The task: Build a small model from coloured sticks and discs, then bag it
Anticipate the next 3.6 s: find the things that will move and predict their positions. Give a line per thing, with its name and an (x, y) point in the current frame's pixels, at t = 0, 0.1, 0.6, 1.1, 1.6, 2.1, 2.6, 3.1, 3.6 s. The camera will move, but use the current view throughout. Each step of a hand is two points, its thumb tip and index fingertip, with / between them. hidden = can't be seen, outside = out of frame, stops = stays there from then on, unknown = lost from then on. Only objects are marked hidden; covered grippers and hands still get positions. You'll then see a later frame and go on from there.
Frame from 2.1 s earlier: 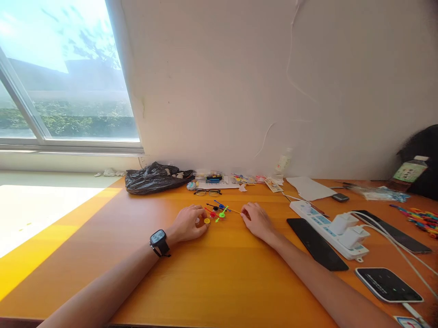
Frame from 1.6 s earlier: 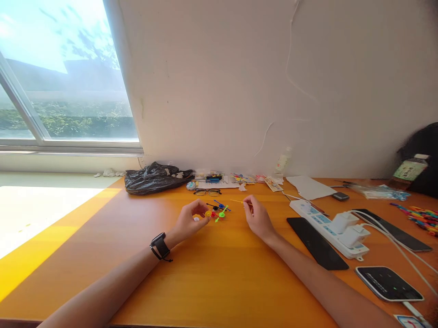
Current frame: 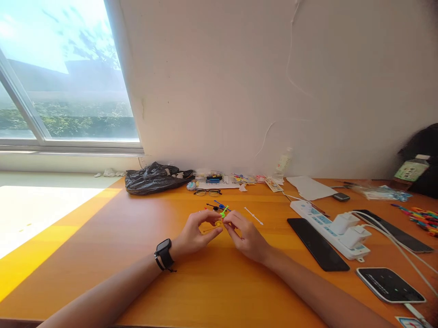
yellow disc: (219, 224) (219, 223) (221, 222) (217, 215) (199, 197) (192, 197) (198, 203) (197, 209) (205, 208)
yellow stick: (216, 227) (224, 224) (222, 227) (218, 215) (200, 196) (193, 196) (200, 202) (201, 207) (206, 206)
left hand: (221, 226)/(223, 221) (220, 222)/(223, 220) (220, 226)/(221, 221) (217, 215)/(215, 213) (198, 199)/(198, 196) (187, 192)/(192, 196) (200, 203)/(198, 207) (198, 211)/(199, 211) (205, 210)/(205, 210)
right hand: (227, 226)/(223, 229) (228, 224)/(223, 227) (233, 220)/(226, 210) (236, 219)/(244, 238) (232, 220)/(242, 240) (230, 223)/(240, 242) (228, 226)/(238, 243) stops

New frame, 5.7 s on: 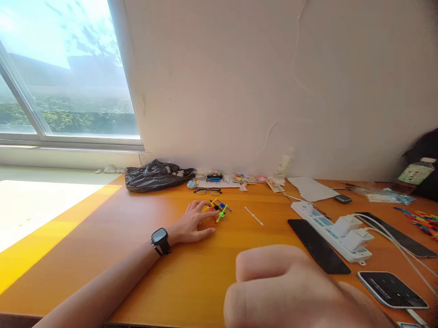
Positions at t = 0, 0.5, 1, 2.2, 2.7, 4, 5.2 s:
white disc: hidden hidden hidden (206, 214) (205, 204) (208, 212) (221, 223)
white stick: (254, 216) (254, 216) (254, 216) (250, 200) (238, 189) (212, 208) (224, 228)
left hand: (215, 231)/(221, 217) (214, 233)/(220, 221) (209, 216)/(210, 208) (211, 214)/(212, 213) (209, 207)/(208, 202) (210, 213)/(209, 215) (219, 226)/(221, 222)

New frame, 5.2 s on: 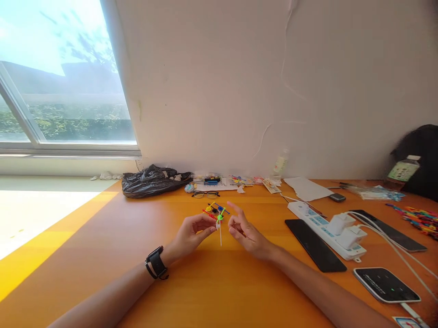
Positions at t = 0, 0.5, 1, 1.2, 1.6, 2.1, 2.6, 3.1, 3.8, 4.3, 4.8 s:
white disc: (218, 225) (209, 213) (199, 206) (196, 202) (191, 199) (193, 200) (193, 203) (201, 202) (213, 199) (214, 206) (213, 208)
white stick: (220, 230) (211, 214) (201, 203) (198, 202) (194, 199) (193, 197) (196, 200) (204, 201) (217, 198) (218, 207) (215, 209)
left hand: (217, 228)/(218, 225) (209, 217)/(208, 213) (200, 208)/(200, 202) (197, 205)/(197, 200) (191, 202)/(189, 198) (184, 203)/(188, 200) (190, 199)/(191, 202) (207, 204)/(204, 203) (218, 203)/(214, 202) (216, 208)/(214, 210) unknown
right hand: (231, 227)/(228, 225) (236, 219)/(242, 245) (234, 221)/(238, 246) (233, 222)/(237, 246) (231, 224)/(236, 247) stops

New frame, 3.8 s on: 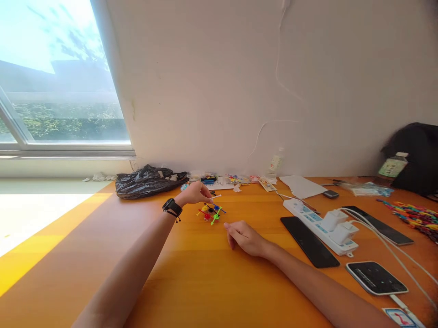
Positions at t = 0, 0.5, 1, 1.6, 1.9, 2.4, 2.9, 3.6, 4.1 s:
white disc: (209, 199) (210, 205) (209, 208) (207, 211) stops
white stick: (213, 198) (214, 206) (211, 208) (207, 211) stops
right hand: (226, 225)/(231, 247) (225, 225)/(231, 248) (226, 225)/(232, 248) (225, 225)/(231, 247) (225, 225)/(231, 246) (227, 221)/(233, 243) (227, 220)/(235, 232) (245, 202)/(243, 203) (245, 175)/(247, 174)

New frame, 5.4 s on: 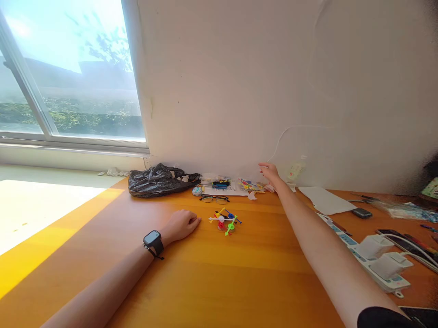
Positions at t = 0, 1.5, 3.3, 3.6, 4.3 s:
clear plastic bag: (264, 175) (229, 276) (196, 265) (194, 264) (191, 264)
left hand: (199, 220)/(189, 230) (225, 295)/(234, 256) unknown
right hand: (260, 168)/(259, 166) (229, 305)/(217, 259) (223, 319)/(198, 278) (212, 323)/(194, 283) outside/(196, 267)

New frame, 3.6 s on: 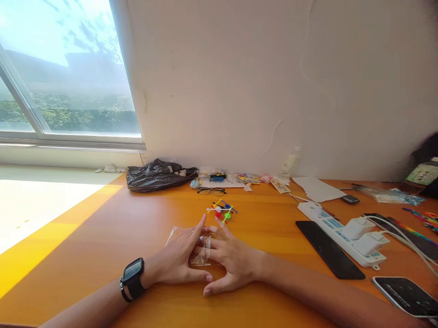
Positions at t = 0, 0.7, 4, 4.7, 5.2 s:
white disc: (218, 210) (218, 210) (218, 210) (219, 209) (234, 180)
white stick: (218, 210) (218, 210) (218, 210) (219, 210) (234, 180)
clear plastic bag: (192, 248) (189, 248) (203, 248) (201, 239) (199, 228)
right hand: (209, 295)/(193, 264) (218, 302)/(194, 250) (287, 152)/(278, 151) (226, 214)/(229, 212) (243, 178)/(242, 181)

